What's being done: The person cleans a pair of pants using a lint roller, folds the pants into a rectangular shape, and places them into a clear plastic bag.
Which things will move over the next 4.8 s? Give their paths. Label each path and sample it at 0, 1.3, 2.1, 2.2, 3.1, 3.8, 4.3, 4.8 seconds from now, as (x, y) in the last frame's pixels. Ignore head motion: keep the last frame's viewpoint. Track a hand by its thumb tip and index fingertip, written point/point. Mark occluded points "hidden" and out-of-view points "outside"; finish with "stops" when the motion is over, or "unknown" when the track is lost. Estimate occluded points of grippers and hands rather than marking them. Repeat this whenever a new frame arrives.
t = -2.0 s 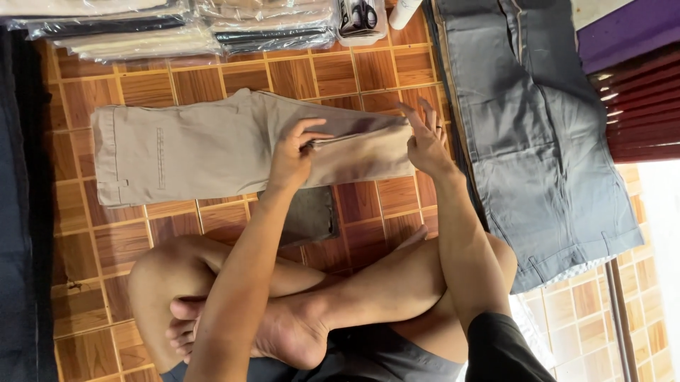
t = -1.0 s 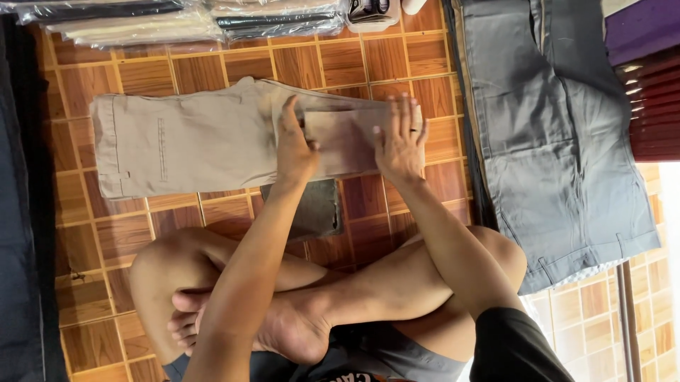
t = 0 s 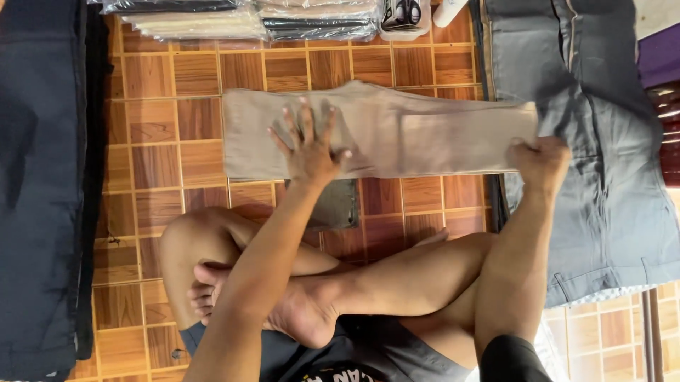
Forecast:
beige pants: (377, 132) (335, 137) (352, 145) (351, 143) (368, 143) (368, 147) (360, 157) (364, 133)
left hand: (349, 151)/(332, 108) (280, 136)/(272, 138) (312, 147)/(288, 137) (315, 141)/(295, 136) (304, 148)/(287, 140) (329, 117)/(331, 102) (324, 125)/(325, 103) (357, 137)/(355, 105)
right hand: (518, 144)/(525, 145) (411, 157)/(415, 158) (403, 138)/(410, 133) (406, 137)/(410, 129) (433, 150)/(438, 144) (409, 122)/(415, 101) (400, 128)/(407, 106) (373, 141)/(383, 111)

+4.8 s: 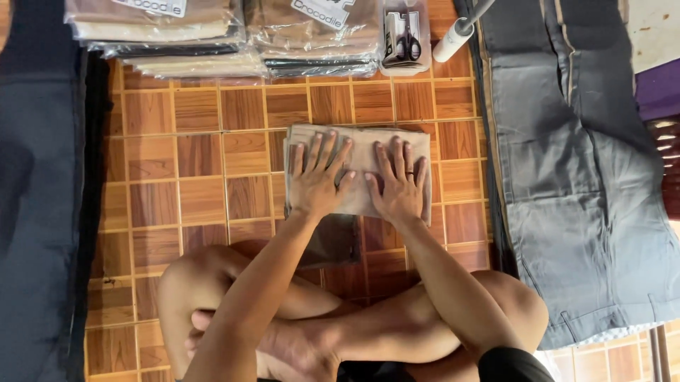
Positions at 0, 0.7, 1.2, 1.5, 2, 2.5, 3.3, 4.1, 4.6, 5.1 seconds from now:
clear plastic bag: hidden hidden outside outside outside (438, 148) (364, 185) (366, 198) (408, 196) (438, 224)
left hand: (352, 173)/(349, 142) (359, 179)/(352, 143) (448, 189)/(453, 189) outside outside (337, 160)/(340, 147) (367, 206)/(370, 203) (409, 247)/(400, 246) (400, 220)/(398, 213) (444, 303)/(423, 299)
right hand: (369, 175)/(378, 145) (370, 178)/(381, 145) (601, 279)/(594, 267) outside outside (472, 258)/(493, 230) (387, 189)/(382, 189) (399, 188)/(379, 174) (423, 193)/(413, 151) (467, 185)/(440, 145)

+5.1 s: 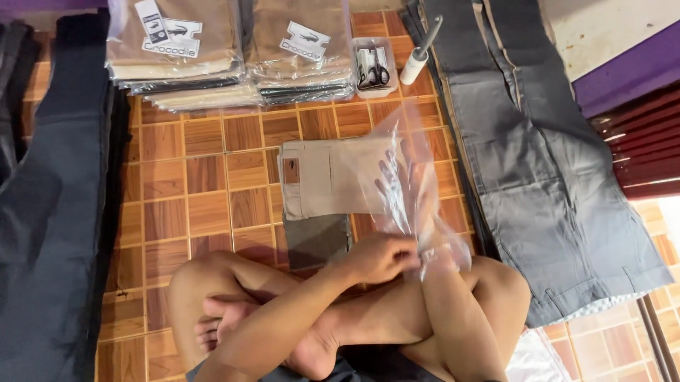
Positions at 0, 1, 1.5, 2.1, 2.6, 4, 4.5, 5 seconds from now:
clear plastic bag: (404, 186) (386, 222) (343, 188) (332, 178) (336, 178) (304, 185) stops
left hand: (419, 261)/(403, 262) (347, 160)/(363, 190) (274, 143)/(290, 152) (250, 148)/(270, 146) (241, 145)/(265, 141) (334, 179)/(340, 176) (341, 181)/(339, 181) (355, 191)/(353, 179)
right hand: (433, 175)/(410, 150) (359, 204)/(349, 194) (359, 194)/(351, 202) (372, 209)/(357, 204) (408, 176)/(380, 176) (369, 179)/(357, 174) (352, 192)/(345, 185) (357, 193)/(356, 184)

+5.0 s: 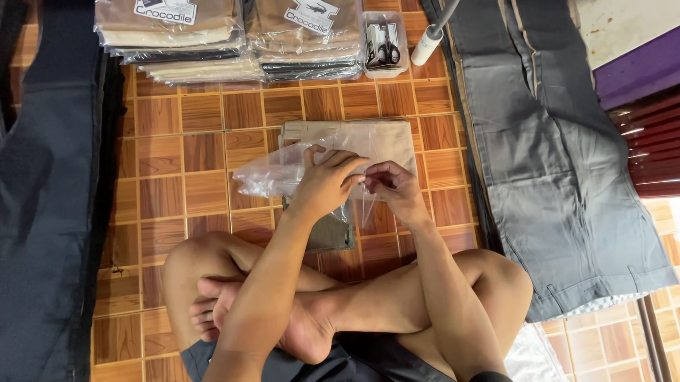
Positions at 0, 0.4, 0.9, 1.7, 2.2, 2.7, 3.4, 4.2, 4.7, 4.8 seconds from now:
beige pants: (356, 149) (356, 149) (342, 158) (364, 164) (393, 179) (396, 178) (393, 172) (389, 187) (369, 196) (368, 193)
clear plastic bag: (313, 173) (312, 172) (260, 170) (232, 172) (241, 170) (244, 172) (256, 160) (259, 150) (268, 150) (275, 147)
left hand: (365, 176)/(364, 164) (354, 167)/(349, 154) (290, 144)/(282, 135) (284, 139)/(280, 131) (297, 143)/(295, 137) (303, 143)/(301, 137) (312, 168)/(310, 156) (298, 173)/(309, 169) (314, 189)/(330, 170) (317, 185)/(333, 162)
right hand: (366, 178)/(366, 169) (394, 160)/(380, 164) (359, 201)/(346, 177) (340, 180)/(341, 170) (417, 172)/(426, 148) (422, 172)/(430, 149) (393, 204)/(395, 167) (407, 196)/(396, 177) (383, 207)/(365, 191) (382, 205)/(375, 193)

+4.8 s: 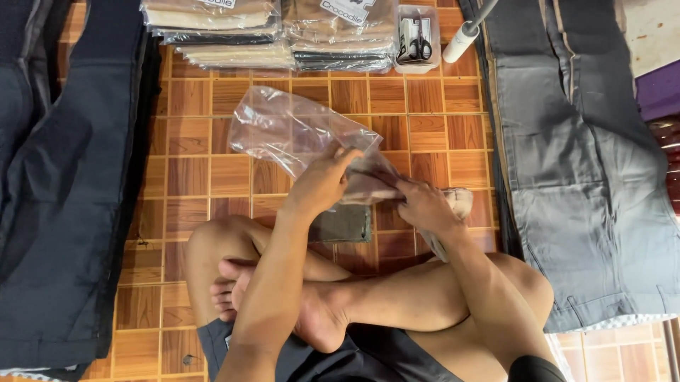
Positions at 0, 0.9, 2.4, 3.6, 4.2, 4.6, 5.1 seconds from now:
beige pants: (391, 189) (381, 184) (330, 142) (364, 190) (361, 177) (352, 154) (357, 162)
clear plastic bag: (303, 136) (357, 135) (325, 144) (365, 188) (361, 175) (352, 152) (357, 160)
left hand: (340, 177)/(358, 156) (340, 129)/(355, 131) (339, 162)/(382, 155) (328, 133)/(319, 141) (312, 130)/(298, 129) (304, 147)/(281, 152) (296, 145)/(290, 155)
right hand: (402, 203)/(396, 191) (396, 188)/(390, 167) (414, 144)/(405, 135) (430, 163)/(437, 165) (423, 157)/(424, 151) (421, 175)/(421, 174) (424, 188)/(426, 189)

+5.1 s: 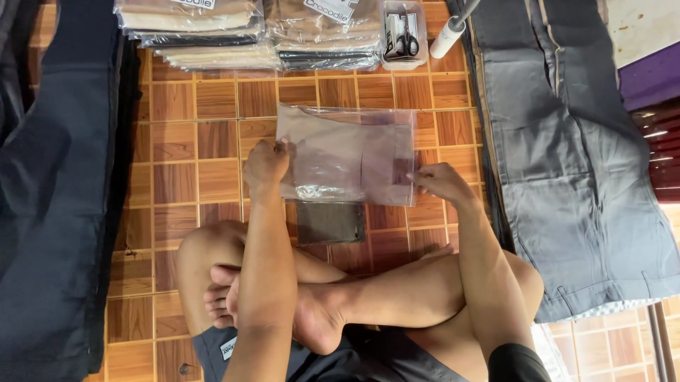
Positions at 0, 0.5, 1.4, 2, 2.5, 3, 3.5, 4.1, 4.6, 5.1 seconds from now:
beige pants: (346, 157) (356, 183) (361, 164) stops
clear plastic bag: (346, 155) (356, 179) (362, 159) stops
white Crocodile brand tag: hidden hidden hidden hidden hidden hidden hidden hidden (418, 19) (397, 78)
left hand: (283, 142)/(277, 153) (301, 140)/(296, 146) (348, 159)/(331, 131) (350, 158)/(331, 130) (294, 149)/(280, 133) (306, 151)/(284, 133) (306, 150)/(279, 137) stops
right hand: (414, 181)/(417, 181) (425, 165)/(424, 165) (384, 160)/(391, 135) (383, 159)/(390, 134) (392, 153)/(395, 131) (423, 114)/(417, 111) (426, 35)/(425, 40) (428, 22)/(437, 34) (430, 17)/(430, 19) (417, 72)/(411, 64)

